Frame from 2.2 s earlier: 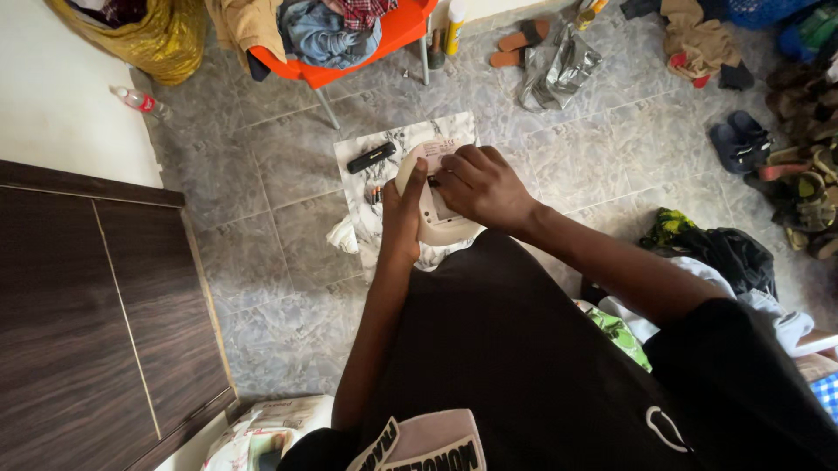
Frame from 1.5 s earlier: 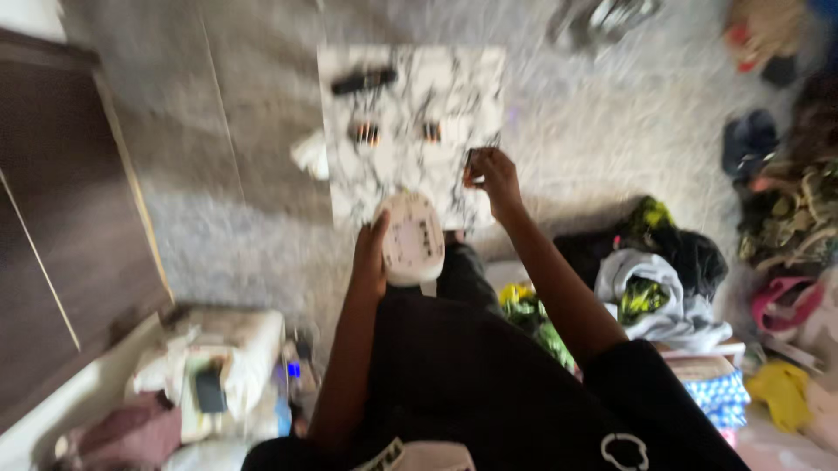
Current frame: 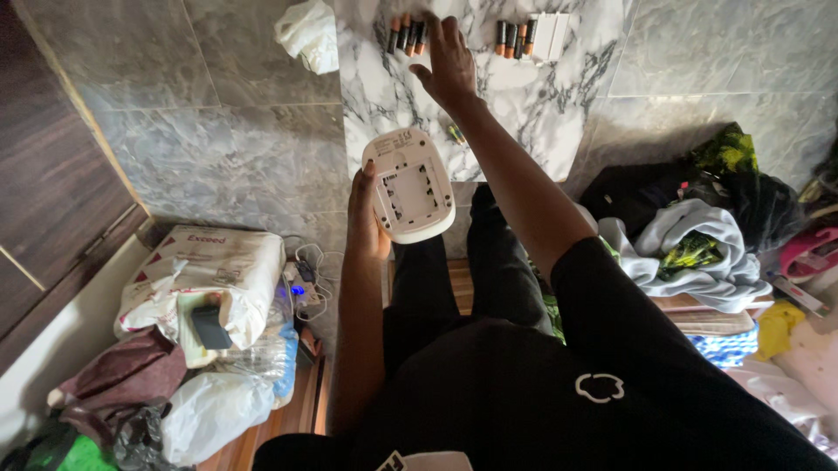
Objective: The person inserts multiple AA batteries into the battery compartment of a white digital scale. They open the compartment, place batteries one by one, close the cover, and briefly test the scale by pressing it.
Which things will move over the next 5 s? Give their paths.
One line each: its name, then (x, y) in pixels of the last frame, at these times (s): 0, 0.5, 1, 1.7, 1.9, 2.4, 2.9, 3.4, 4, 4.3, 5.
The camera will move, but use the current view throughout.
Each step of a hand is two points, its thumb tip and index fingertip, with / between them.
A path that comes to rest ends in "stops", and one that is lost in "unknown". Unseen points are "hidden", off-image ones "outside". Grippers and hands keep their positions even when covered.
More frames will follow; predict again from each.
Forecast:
white digital device: (409, 186) (393, 202) (531, 347) outside outside outside outside (486, 422) (404, 285) (391, 260) (452, 359)
Duracell AA battery: (422, 37) (477, 103) (660, 469) outside outside outside outside (490, 449) (412, 314) (397, 288) (458, 390)
Duracell AA battery: (412, 37) (412, 37) (412, 37) (412, 37) (412, 37) (412, 37) (412, 37) (412, 37) (412, 37) (412, 37) (527, 173)
left hand: (367, 170)/(383, 161) (351, 189)/(361, 170) (502, 345)/(495, 277) outside/(653, 438) outside outside/(684, 465) outside/(637, 437) (427, 442)/(452, 359) (348, 271)/(381, 242) (333, 244)/(366, 222) (391, 353)/(424, 301)
right hand: (413, 66)/(429, 15) (463, 119)/(484, 77) outside/(705, 459) outside outside outside outside (598, 465)/(603, 449) (422, 97)/(427, 60) (403, 72)/(418, 29) (578, 269)/(594, 227)

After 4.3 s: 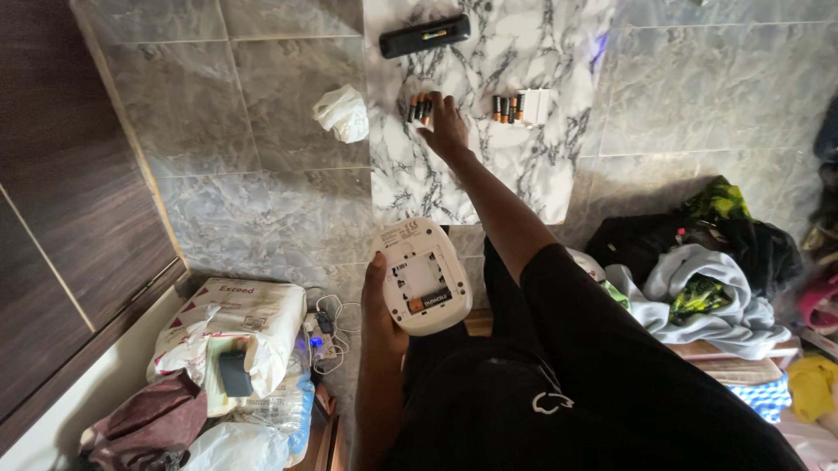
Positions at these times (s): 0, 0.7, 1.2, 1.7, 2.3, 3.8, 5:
white digital device: (423, 276) (484, 348) (612, 403) outside outside (687, 452) (688, 453)
Duracell AA battery: (429, 300) (491, 377) (613, 435) outside outside outside outside
Duracell AA battery: (428, 110) (535, 207) (626, 312) (651, 320) (647, 342) (606, 344) (607, 342)
left hand: (376, 260)/(400, 245) (435, 335)/(457, 298) (595, 407)/(567, 338) outside outside outside outside
right hand: (420, 131)/(432, 98) (584, 260)/(592, 225) outside outside outside/(802, 408) outside/(760, 398) outside/(768, 400)

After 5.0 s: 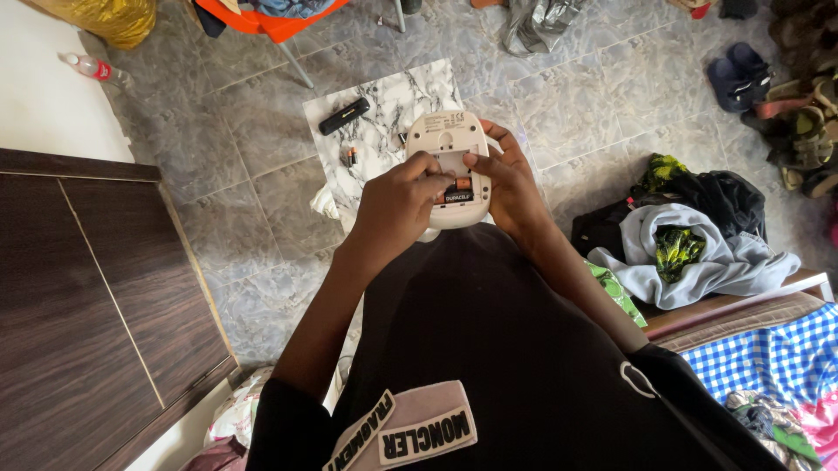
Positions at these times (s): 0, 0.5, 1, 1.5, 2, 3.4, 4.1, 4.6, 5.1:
white digital device: (448, 170) (444, 165) (367, 195) (328, 181) (323, 192) (421, 152) (422, 157) (423, 158) (416, 155)
Duracell AA battery: (454, 196) (447, 193) (376, 212) (336, 194) (330, 205) (427, 180) stops
Duracell AA battery: (453, 183) (447, 180) (371, 204) (333, 188) (326, 199) (427, 167) (426, 173) stops
Duracell AA battery: (354, 154) (354, 154) (354, 154) (354, 154) (367, 142) (483, 165) (431, 163) stops
left hand: (433, 192)/(453, 182) (423, 168)/(392, 140) (348, 202)/(346, 193) (313, 186)/(311, 182) (307, 198)/(306, 196) (397, 148)/(394, 141) (396, 152)/(394, 143) (390, 154)/(395, 145) (391, 154)/(386, 143)
right hand: (472, 157)/(477, 125) (469, 154)/(472, 120) (370, 177)/(369, 159) (352, 153)/(349, 122) (357, 143)/(353, 121) (469, 168)/(468, 148) (440, 165)/(441, 150) (443, 165)/(438, 152) (437, 161)/(431, 149)

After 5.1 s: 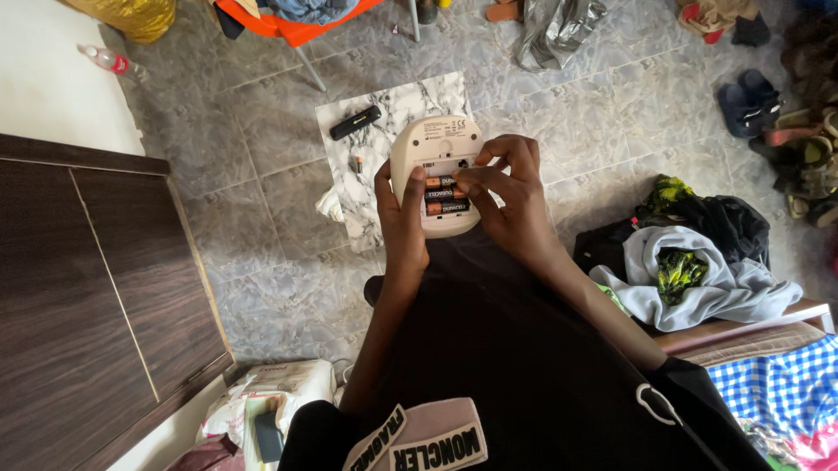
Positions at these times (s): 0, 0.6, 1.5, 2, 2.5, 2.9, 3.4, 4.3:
white digital device: (439, 175) (399, 197) (342, 223) (333, 214) (415, 182) (449, 170) (463, 171) (454, 183)
Duracell AA battery: (448, 205) (406, 222) (348, 238) (338, 228) (419, 205) (439, 202) (471, 197) (457, 209)
Duracell AA battery: (445, 194) (404, 210) (344, 232) (334, 221) (416, 193) hidden hidden (457, 197)
Duracell AA battery: (445, 181) (400, 198) (337, 220) (327, 209) (412, 181) hidden hidden (459, 184)
Duracell AA battery: (359, 165) (359, 165) (363, 147) (370, 158) (441, 180) (451, 174) (461, 169) (441, 170)
left hand: (415, 174)/(408, 160) (371, 194)/(373, 184) (318, 231)/(321, 225) (307, 218)/(316, 218) (377, 179)/(388, 175) (452, 182)/(397, 144) (462, 182)/(453, 168) (447, 172)/(432, 160)
right hand: (463, 186)/(459, 173) (420, 192)/(416, 178) (341, 132)/(351, 117) (354, 128)/(354, 129) (437, 153)/(435, 145) (466, 169)/(468, 154) (485, 179)/(504, 132) (489, 181)/(489, 138)

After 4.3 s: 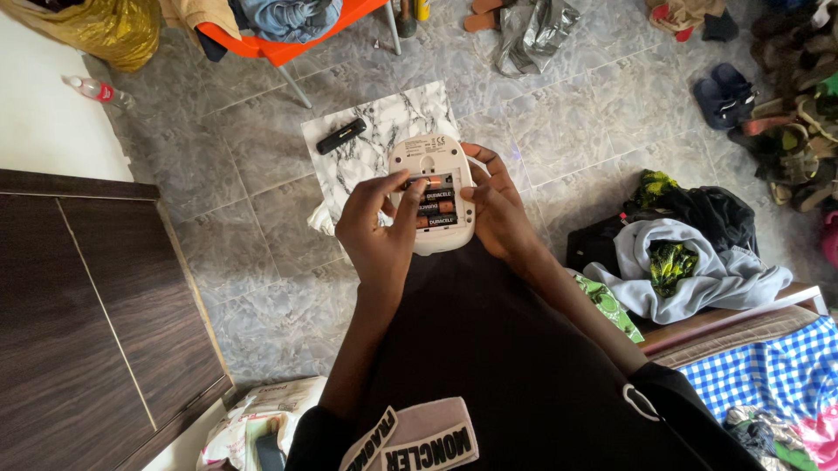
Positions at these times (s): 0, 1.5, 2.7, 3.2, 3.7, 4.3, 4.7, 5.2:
white digital device: (432, 194) (428, 199) (423, 209) (392, 219) (394, 186) (388, 194) (385, 203) (386, 203)
Duracell AA battery: (436, 220) (433, 227) (429, 236) (394, 239) (396, 202) (392, 210) (389, 219) (391, 222)
Duracell AA battery: (436, 208) (431, 214) (428, 225) (393, 230) (395, 196) (390, 204) (387, 212) (388, 213)
Duracell AA battery: (436, 195) (429, 203) (423, 215) (391, 222) (392, 190) (387, 198) (385, 206) (384, 206)
Duracell AA battery: (424, 183) (426, 190) (420, 201) (389, 210) (388, 179) (382, 187) (381, 195) (380, 196)
white battery cover: (428, 147) (428, 147) (428, 147) (428, 147) (428, 147) (421, 150) (428, 151) (441, 126)
left hand: (420, 183)/(405, 172) (410, 191)/(403, 186) (426, 217)/(391, 185) (381, 213)/(369, 201) (381, 182)/(373, 178) (376, 191)/(367, 188) (367, 200)/(365, 198) (356, 199)/(359, 197)
right hand: (465, 190)/(463, 148) (460, 198)/(459, 156) (455, 210)/(450, 167) (430, 195)/(426, 187) (422, 151)/(421, 123) (420, 145)/(421, 124) (425, 143)/(430, 140) (450, 121)/(445, 135)

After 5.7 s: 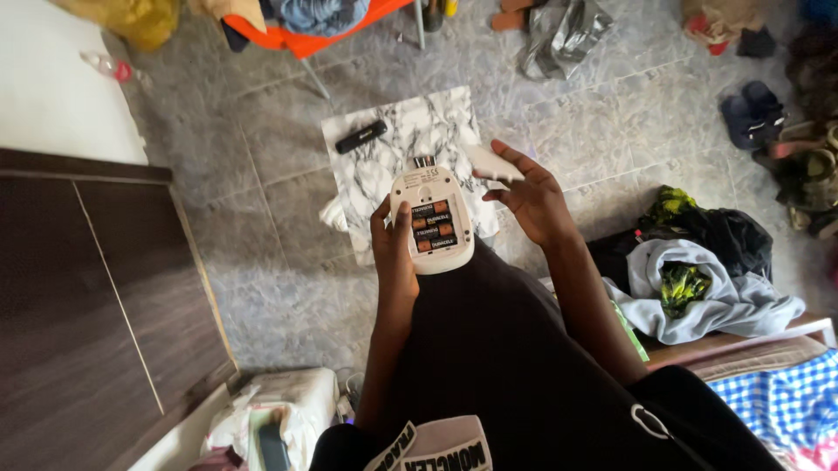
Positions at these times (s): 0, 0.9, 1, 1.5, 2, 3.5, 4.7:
white digital device: (432, 220) (460, 207) (459, 208) (458, 210) (465, 218) (462, 199) (440, 100)
white battery cover: (492, 162) (466, 205) (466, 206) (461, 215) (463, 218) hidden hidden
left hand: (403, 207)/(396, 198) (422, 194)/(415, 183) (423, 195)/(417, 183) (423, 198)/(417, 185) (424, 204)/(420, 184) (430, 212)/(421, 192) (430, 113)/(421, 97)
right hand: (506, 184)/(494, 145) (491, 211)/(492, 187) (490, 212)/(491, 187) (486, 219)/(485, 197) (483, 227)/(483, 198) (487, 201)/(483, 182) (450, 101)/(455, 81)

